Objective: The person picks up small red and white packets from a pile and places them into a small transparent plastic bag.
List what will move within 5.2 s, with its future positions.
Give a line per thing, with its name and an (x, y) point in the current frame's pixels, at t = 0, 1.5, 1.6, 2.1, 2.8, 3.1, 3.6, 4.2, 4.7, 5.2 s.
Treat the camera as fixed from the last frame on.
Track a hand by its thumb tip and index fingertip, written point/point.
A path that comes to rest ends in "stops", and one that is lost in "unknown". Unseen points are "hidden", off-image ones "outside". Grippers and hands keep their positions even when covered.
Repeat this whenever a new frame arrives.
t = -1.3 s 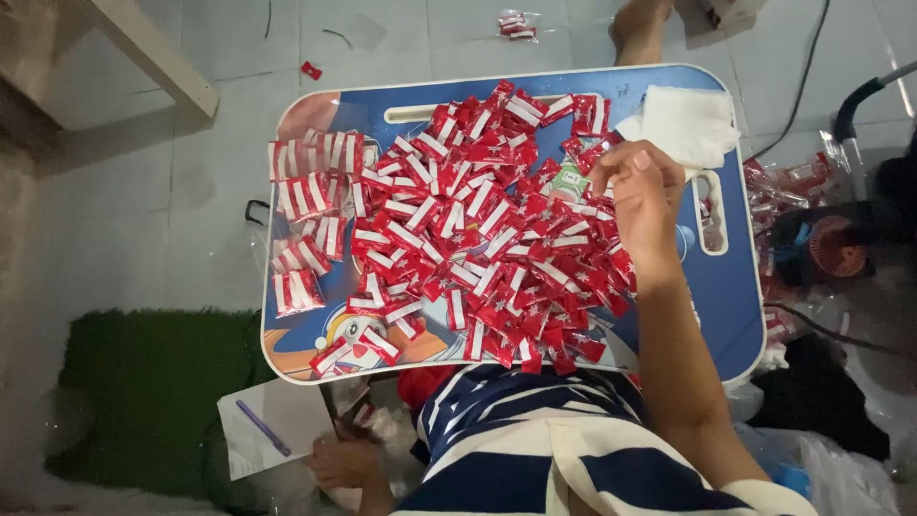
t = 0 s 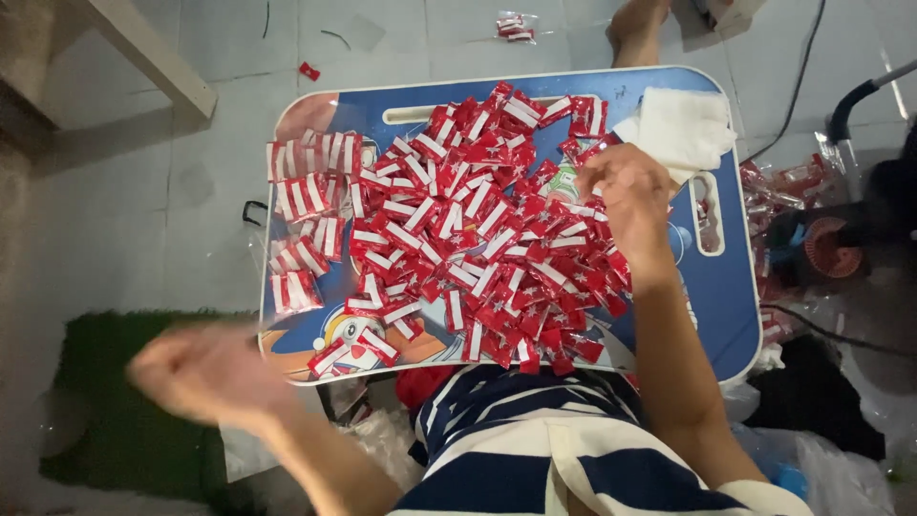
small transparent plastic bag: hidden (558, 229) (558, 229) (553, 226) (543, 235) (539, 223) (541, 222) (540, 223) (539, 229) (548, 227)
left hand: (161, 363)/(197, 359) (538, 198)/(533, 187) (541, 199)/(539, 190) (534, 194)/(533, 185) (540, 198)/(544, 194) (534, 189)/(540, 182) (525, 185)/(531, 181) (524, 193)/(532, 187) (528, 189)/(532, 187) (539, 194)/(535, 184)
right hand: (614, 179)/(591, 166) (553, 192)/(554, 184) (555, 193)/(552, 182) (557, 186)/(551, 177) (556, 195)/(551, 189) (554, 186)/(552, 179) (545, 190)/(540, 183) (541, 196)/(537, 186) (549, 189)/(545, 173) (555, 187)/(549, 181)

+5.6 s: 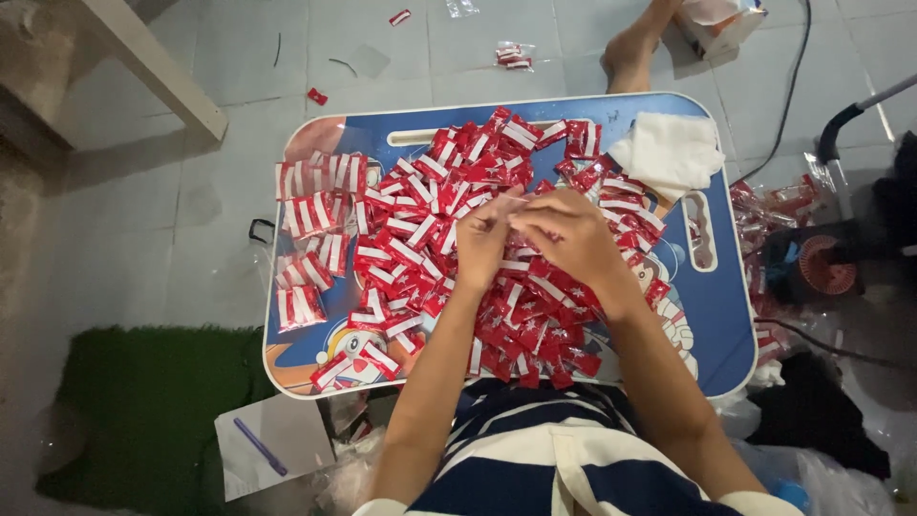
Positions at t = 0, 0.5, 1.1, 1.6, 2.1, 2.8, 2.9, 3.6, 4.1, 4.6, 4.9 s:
small transparent plastic bag: (519, 229) (521, 229) (534, 244) (542, 246) (533, 242) (538, 250) (542, 248) (542, 234) (542, 244) stops
left hand: (513, 204)/(524, 192) (513, 207)/(524, 192) (531, 216)/(539, 194) (527, 211)/(531, 202) (516, 202)/(524, 201) (523, 211)/(530, 207) (525, 210)/(531, 206) stops
right hand: (518, 221)/(512, 216) (523, 211)/(519, 207) (550, 204)/(545, 202) (548, 210)/(546, 204) (535, 208)/(530, 198) (536, 212)/(533, 204) (541, 207)/(540, 199) (551, 199)/(551, 191) (546, 213)/(544, 201) (542, 219)/(538, 209) (541, 220)/(538, 211)

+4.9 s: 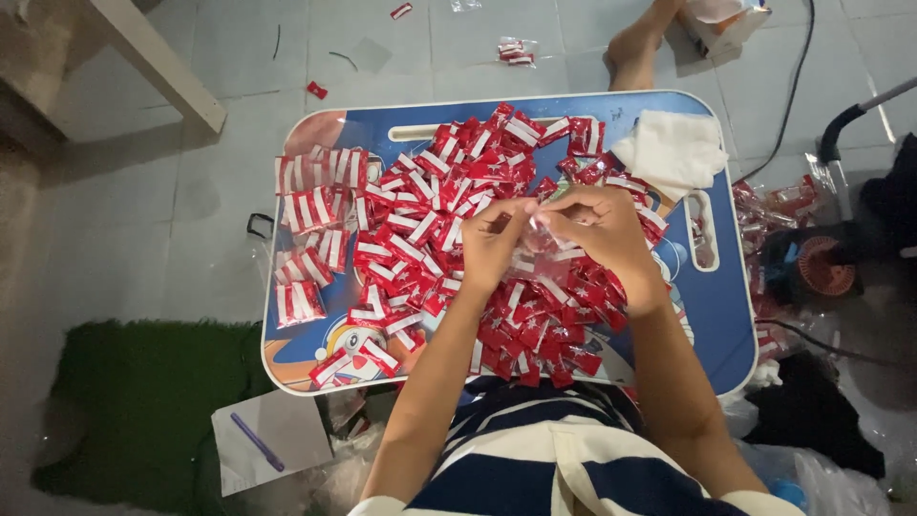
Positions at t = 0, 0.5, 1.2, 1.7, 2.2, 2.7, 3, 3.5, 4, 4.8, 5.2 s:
small transparent plastic bag: (542, 245) (551, 247) (554, 216) (553, 225) (557, 224) (542, 243) (542, 245) (528, 222) stops
red and white packet: hidden hidden hidden hidden hidden hidden hidden hidden hidden (560, 204) (580, 181)
left hand: (533, 205)/(536, 202) (537, 208)/(540, 202) (544, 219)/(545, 194) (538, 224)/(544, 208) (537, 227)/(548, 214) (536, 213)/(544, 204) (533, 213)/(540, 205) (508, 194)/(513, 186) (499, 195)/(503, 187) (504, 194)/(509, 189) (513, 192)/(517, 191)
right hand: (544, 218)/(541, 209) (549, 207)/(548, 200) (564, 187)/(564, 178) (553, 186)/(550, 181) (564, 182)/(565, 180) (550, 205)/(548, 199) (546, 207)/(544, 203) (551, 188)/(553, 173) (543, 233)/(549, 211) (555, 205)/(558, 187) (589, 174)/(597, 167)

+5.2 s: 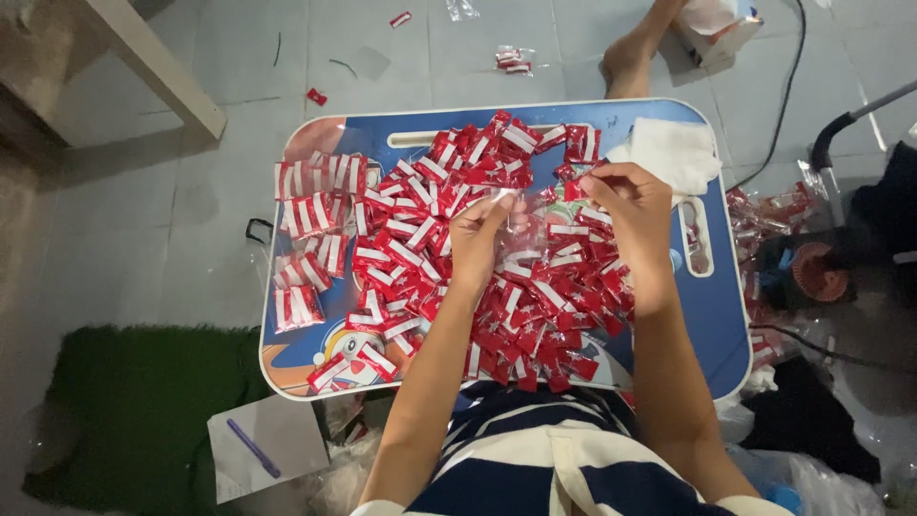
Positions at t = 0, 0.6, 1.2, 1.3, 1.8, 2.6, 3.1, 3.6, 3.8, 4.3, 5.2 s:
small transparent plastic bag: (519, 229) (528, 236) (531, 243) (531, 244) (531, 251) (533, 247) (533, 244) (538, 246) (537, 243) (530, 240) (527, 237)
red and white packet: (576, 188) (569, 187) (572, 193) (568, 196) (555, 207) (545, 215) (553, 211) (566, 206) (559, 211) (581, 197) (557, 214)
left hand: (510, 197)/(514, 196) (534, 213)/(531, 200) (537, 224)/(529, 210) (535, 225)/(527, 211) (544, 229)/(530, 215) (542, 229)/(533, 204) (530, 220)/(527, 210) (535, 222)/(531, 206) (538, 225)/(533, 208) (536, 226)/(523, 202) (537, 228)/(517, 199)
right hand: (585, 180)/(593, 173) (585, 183)/(589, 171) (592, 178)/(589, 161) (589, 183)/(584, 165) (573, 195)/(572, 175) (560, 210)/(557, 198) (573, 205)/(577, 192) (590, 195)/(586, 191) (575, 207)/(577, 172) (601, 192)/(603, 173) (573, 210)/(575, 198)

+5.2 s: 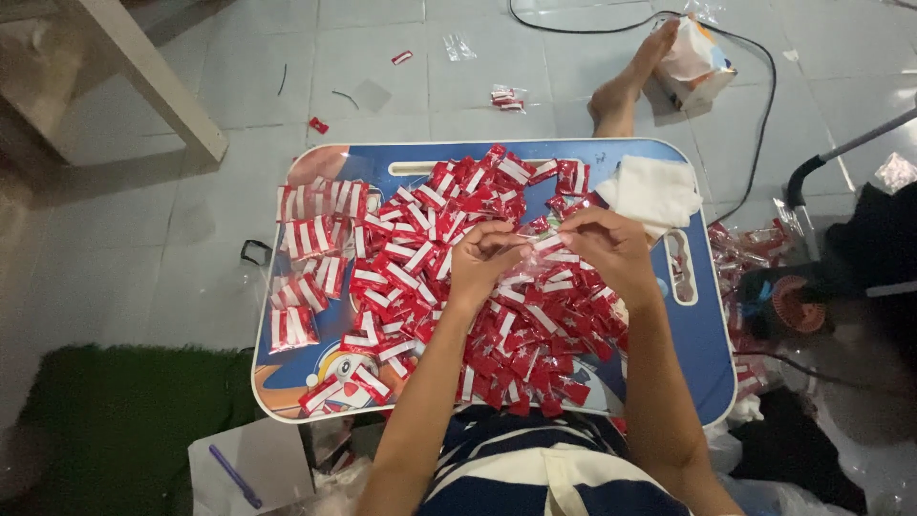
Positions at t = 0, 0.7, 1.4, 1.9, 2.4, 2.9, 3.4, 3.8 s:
red and white packet: (549, 241) (565, 223) (545, 225) (548, 223) (556, 228) (553, 230) (541, 242) (544, 252)
left hand: (530, 254)/(511, 227) (522, 249)/(509, 225) (524, 248)/(509, 236) (525, 251)/(509, 233) (518, 246)/(502, 228) (512, 241)/(496, 224) (531, 256)/(523, 233) (534, 257)/(524, 233)
right hand: (564, 238)/(565, 226) (581, 213)/(580, 206) (561, 219)/(568, 217) (567, 219)/(573, 216) (576, 220)/(580, 215) (571, 221)/(576, 217) (563, 242)/(560, 234) (559, 252)/(555, 241)

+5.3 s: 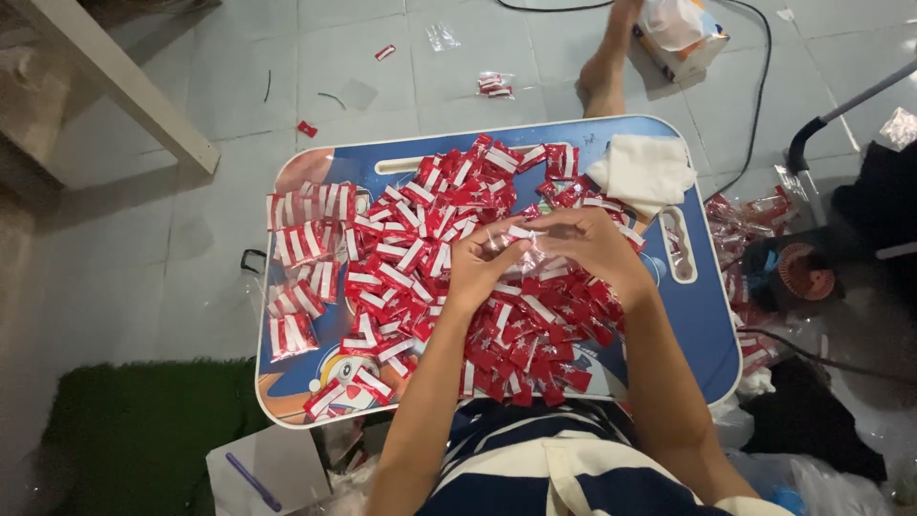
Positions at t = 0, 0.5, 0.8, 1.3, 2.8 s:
small transparent plastic bag: (527, 254) (530, 254) (531, 249) (529, 254) (543, 238)
left hand: (526, 245)/(518, 218) (530, 248)/(519, 216) (529, 248)/(519, 213) (525, 250)/(521, 217) (523, 246)/(496, 201)
right hand: (535, 244)/(530, 229) (535, 242)/(533, 230) (535, 236)/(535, 228) (526, 242)/(526, 233) (558, 213)/(553, 205)

